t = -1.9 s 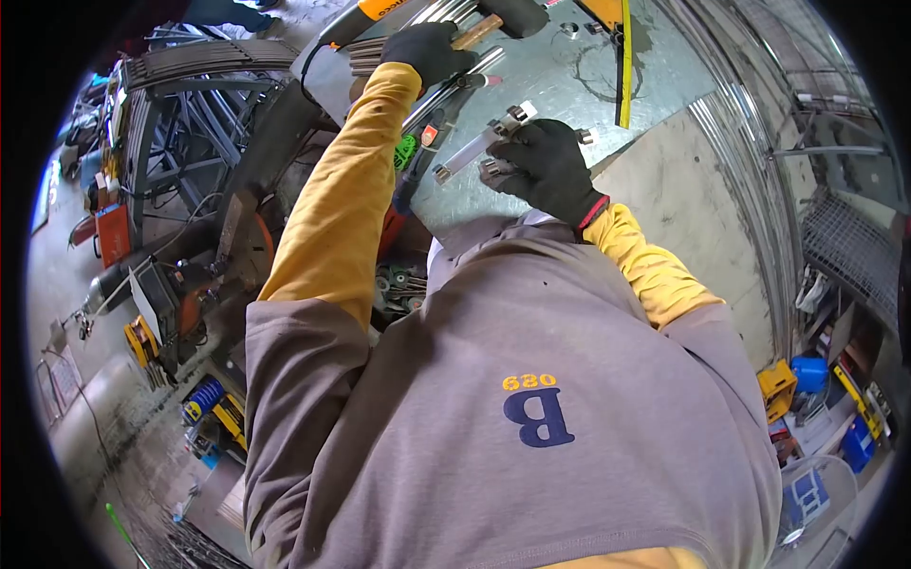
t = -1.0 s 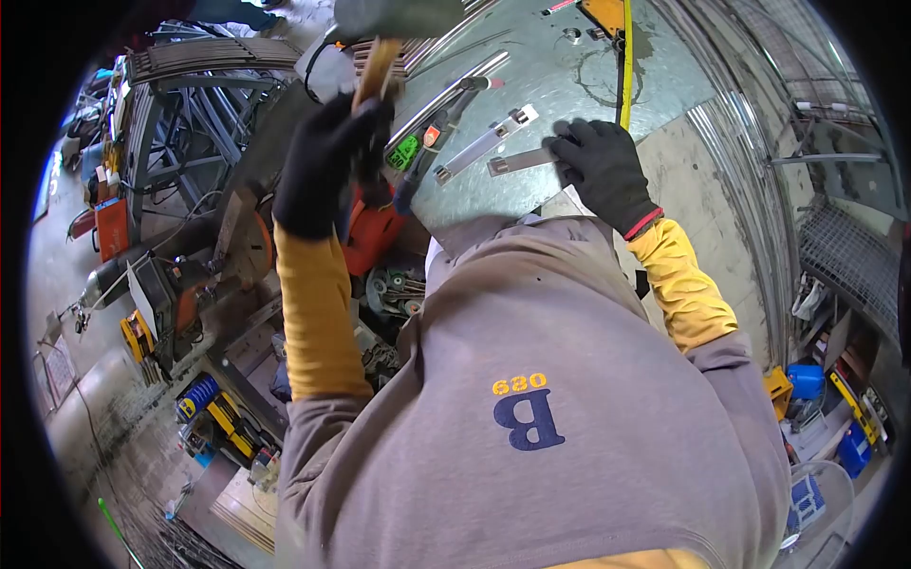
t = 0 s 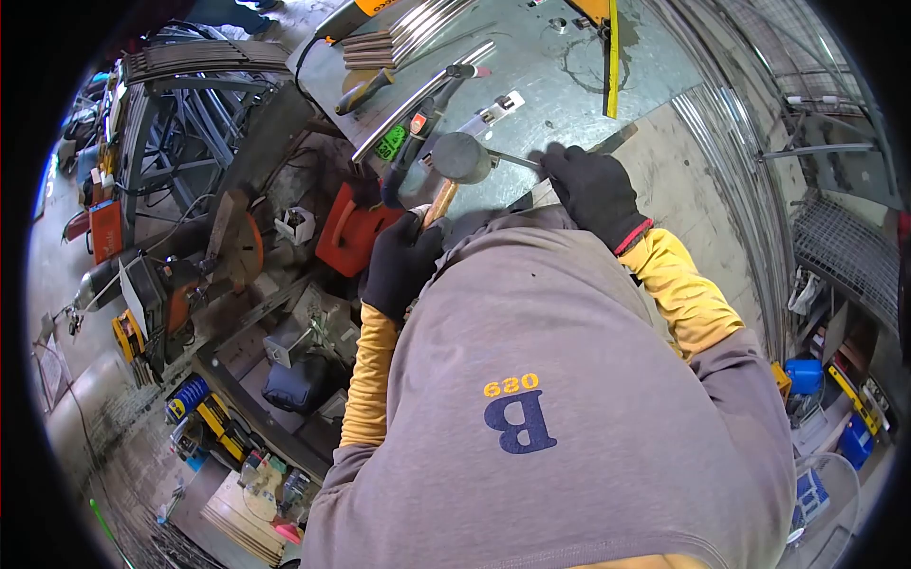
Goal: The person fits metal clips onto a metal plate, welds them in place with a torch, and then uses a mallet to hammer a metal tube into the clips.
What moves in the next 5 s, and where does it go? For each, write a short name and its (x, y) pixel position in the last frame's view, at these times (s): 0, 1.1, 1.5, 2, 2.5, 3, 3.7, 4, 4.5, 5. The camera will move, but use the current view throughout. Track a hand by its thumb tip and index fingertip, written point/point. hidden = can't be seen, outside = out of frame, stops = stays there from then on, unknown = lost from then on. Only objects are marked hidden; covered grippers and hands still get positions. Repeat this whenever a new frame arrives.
rubber mallet with wooden handle: (451, 181) (463, 175) (463, 176) (383, 173) (367, 202) (382, 204) (389, 206) (390, 205) stops
metal plate with ring clips: (518, 161) (528, 162) (528, 162) (569, 120) (532, 99) (522, 65) (511, 54) (507, 51) (509, 51) (537, 64)
left hand: (441, 227)/(440, 219) (449, 224)/(440, 198) (447, 226)/(439, 200) (393, 214)/(400, 218) (378, 233)/(391, 243) (391, 237)/(400, 243) (398, 237)/(405, 244) (400, 238)/(408, 243) stops
right hand: (555, 175)/(542, 160) (556, 182)/(542, 157) (560, 185)/(542, 157) (602, 131)/(560, 131) (552, 97)/(520, 95) (542, 80)/(501, 71) (531, 66)/(496, 60) (536, 67)/(495, 59) (542, 64)/(504, 61) (562, 76)/(521, 61)

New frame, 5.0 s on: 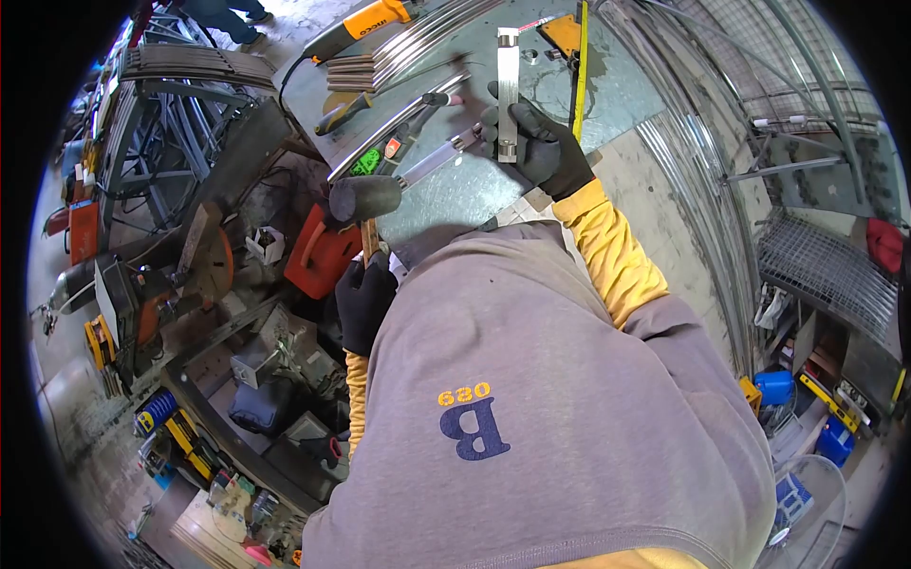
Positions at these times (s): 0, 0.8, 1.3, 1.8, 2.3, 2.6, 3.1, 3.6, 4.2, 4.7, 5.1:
rubber mallet with wooden handle: (369, 222) (445, 192) (472, 174) (480, 186) (473, 186) (474, 167) (475, 156) (428, 177) (428, 213) (426, 214) (485, 172)
metal plate with ring clips: (508, 94) (507, 189) (511, 192) (513, 192) (510, 191) (511, 191) (508, 190) (513, 183) (488, 99) (521, 172) (541, 202)
left hand: (377, 256)/(384, 262) (417, 240)/(413, 218) (432, 221)/(423, 203) (434, 222)/(427, 205) (434, 225)/(425, 210) (436, 217)/(424, 207) (439, 207)/(424, 207) (407, 219)/(412, 215) (419, 244)/(414, 235) (417, 248)/(413, 235) (447, 213)/(443, 192)
right hand: (530, 105)/(493, 91) (529, 203)/(527, 189) (531, 208)/(527, 193) (531, 207)/(527, 192) (530, 208)/(526, 196) (531, 208)/(526, 195) (530, 207)/(525, 193) (532, 201)/(524, 204) (505, 110)/(469, 105) (541, 177)/(524, 182) (547, 202)/(542, 222)

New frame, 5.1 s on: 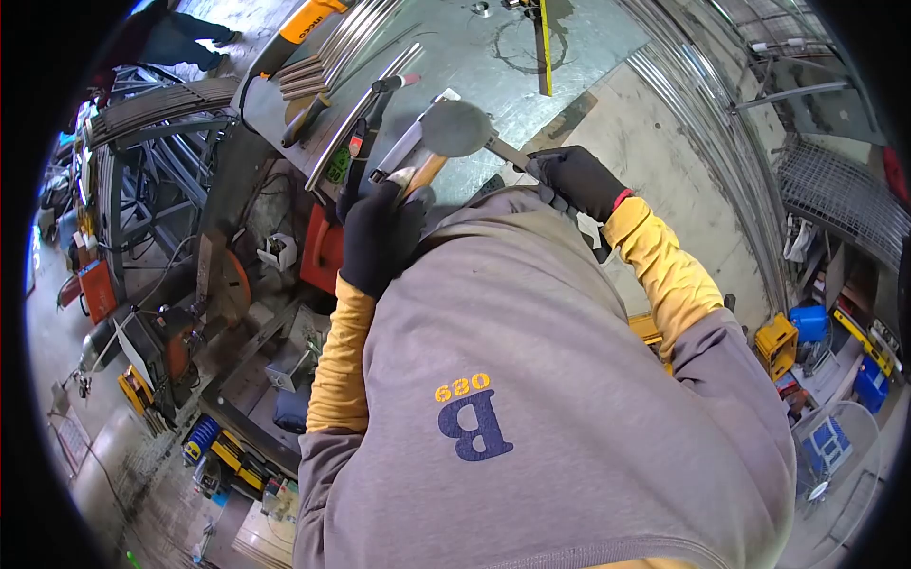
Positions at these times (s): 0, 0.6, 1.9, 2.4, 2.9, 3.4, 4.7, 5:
rubber mallet with wooden handle: (438, 155) (479, 137) (427, 185) (426, 194) (385, 225) (385, 225) (441, 185) (454, 179)
metal plate with ring clips: (527, 165) (522, 161) (532, 140) (497, 112) (426, 111) (408, 154) (539, 188) (537, 189)
left hand: (421, 200)/(414, 179) (455, 176)/(439, 167) (414, 217)/(398, 190) (416, 210)/(400, 189) (379, 111)/(408, 113) (346, 104)/(389, 86) (436, 207)/(425, 179) (444, 205)/(439, 177)
right hand: (532, 165)/(532, 186) (535, 163)/(522, 171) (542, 151)/(532, 131) (503, 132)/(486, 117) (441, 105)/(409, 107) (411, 152)/(391, 157) (535, 137)/(509, 170) (519, 149)/(504, 173)

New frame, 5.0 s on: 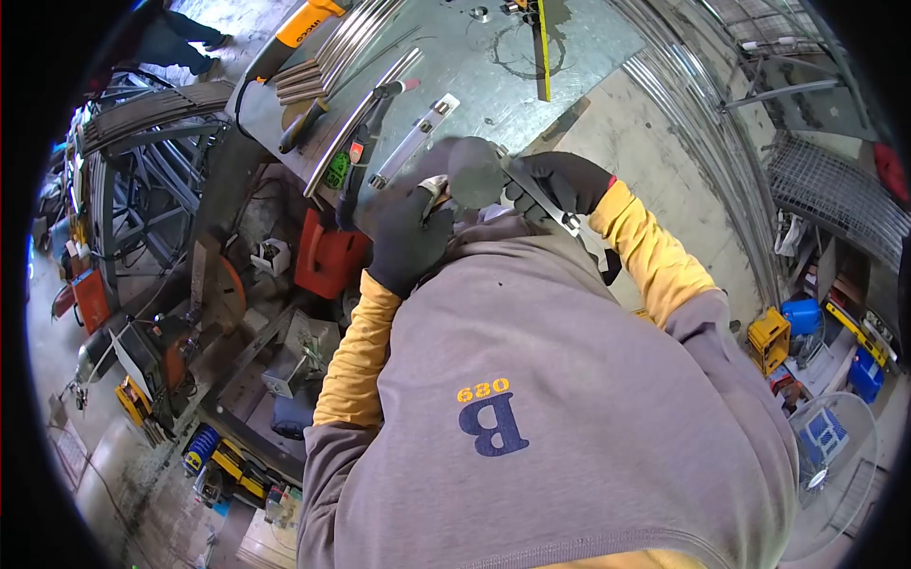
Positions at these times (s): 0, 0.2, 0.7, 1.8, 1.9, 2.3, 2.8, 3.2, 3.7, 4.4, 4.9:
rubber mallet with wooden handle: (455, 185) (472, 181) (478, 172) (460, 153) (459, 155) (453, 164) (440, 200) (431, 199) stops
metal plate with ring clips: (537, 193) (544, 201) (536, 201) (523, 194) (523, 194) (522, 190) (501, 121) (480, 114) (471, 115) (468, 142) (474, 126)
left hand: (446, 211)/(441, 183) (460, 200)/(460, 174) (467, 189)/(469, 164) (457, 184)/(455, 168) (459, 185)/(456, 167) (448, 193)/(448, 172) (447, 219)/(423, 192) stops
right hand: (519, 155)/(504, 178) (516, 183)/(503, 183) (509, 171)/(503, 185) (508, 172)/(502, 185) (510, 169)/(501, 182) (513, 175)/(506, 189) (505, 107)/(473, 101) (475, 108)/(448, 102) (474, 96)/(447, 87) (526, 67)/(437, 101) (521, 59)/(437, 95)

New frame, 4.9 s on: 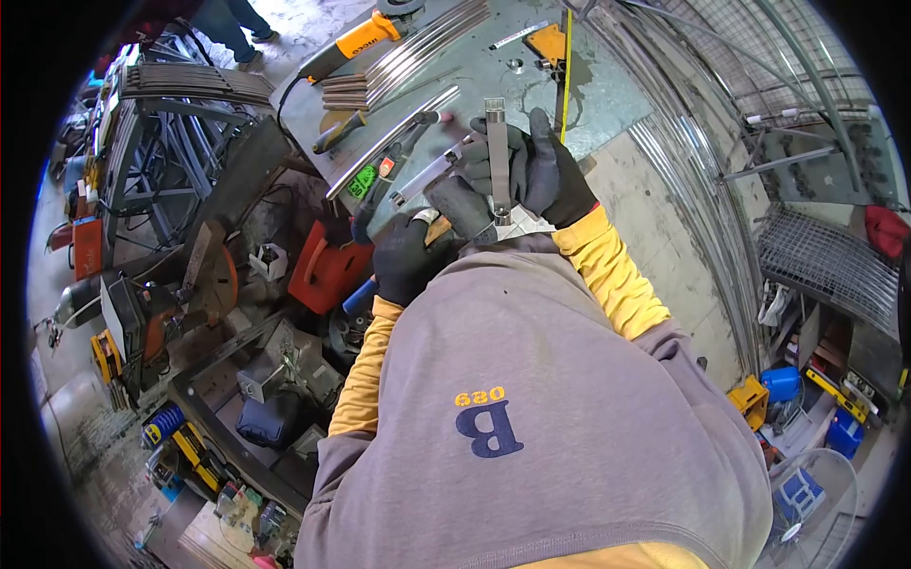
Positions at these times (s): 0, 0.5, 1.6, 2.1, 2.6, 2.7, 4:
rubber mallet with wooden handle: (447, 222) (447, 222) (429, 228) stops
metal plate with ring clips: (498, 161) (496, 158) (524, 148) (524, 125) (525, 110) (524, 106) (477, 63)
shiny metal tube: (386, 139) (386, 139) (386, 139) (386, 139) (382, 123) (359, 122) (372, 194)
left hand: (455, 242)/(434, 212) (454, 242)/(434, 212) (374, 206)/(364, 192) (356, 130)/(344, 113) (361, 161)/(354, 150) (346, 163)/(342, 150) (358, 263)/(352, 239)
right hand: (548, 109)/(471, 128) (546, 104)/(470, 121) (566, 107)/(504, 113) (577, 83)/(507, 82) (596, 70)/(519, 67) (597, 67)/(518, 64) (544, 7)/(454, 19)

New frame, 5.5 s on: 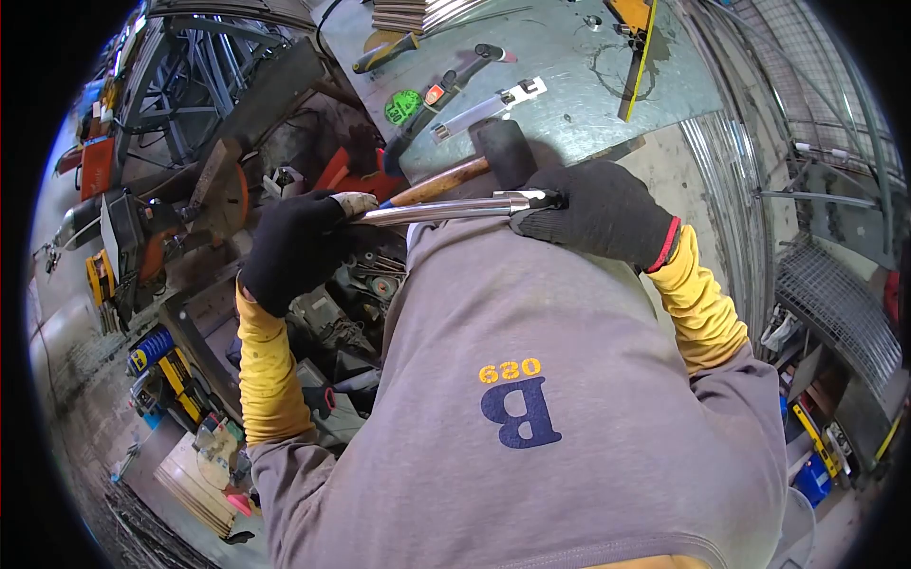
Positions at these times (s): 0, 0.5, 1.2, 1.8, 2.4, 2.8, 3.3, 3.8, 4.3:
metal plate with ring clips: (528, 201) (524, 205) (523, 204) (524, 203) (520, 196) (583, 122) (544, 41) (532, 37) (524, 34)
shiny metal tube: (431, 212) (432, 220) (434, 219) (435, 218) (433, 208) (304, 140) (291, 116) (306, 131) (313, 132)
left hand: (359, 234)/(368, 201) (366, 240)/(373, 211) (370, 244)/(371, 216) (373, 241)/(373, 213) (369, 233)/(371, 203) (269, 203)/(268, 179) (294, 177)/(311, 181) (310, 192)/(320, 191) (313, 192)/(323, 193)
right hand: (523, 229)/(538, 201) (518, 233)/(530, 197) (517, 234)/(531, 198) (516, 233)/(533, 197) (520, 220)/(537, 199) (577, 109)/(558, 100) outside/(516, 3) outside/(500, 1) outside

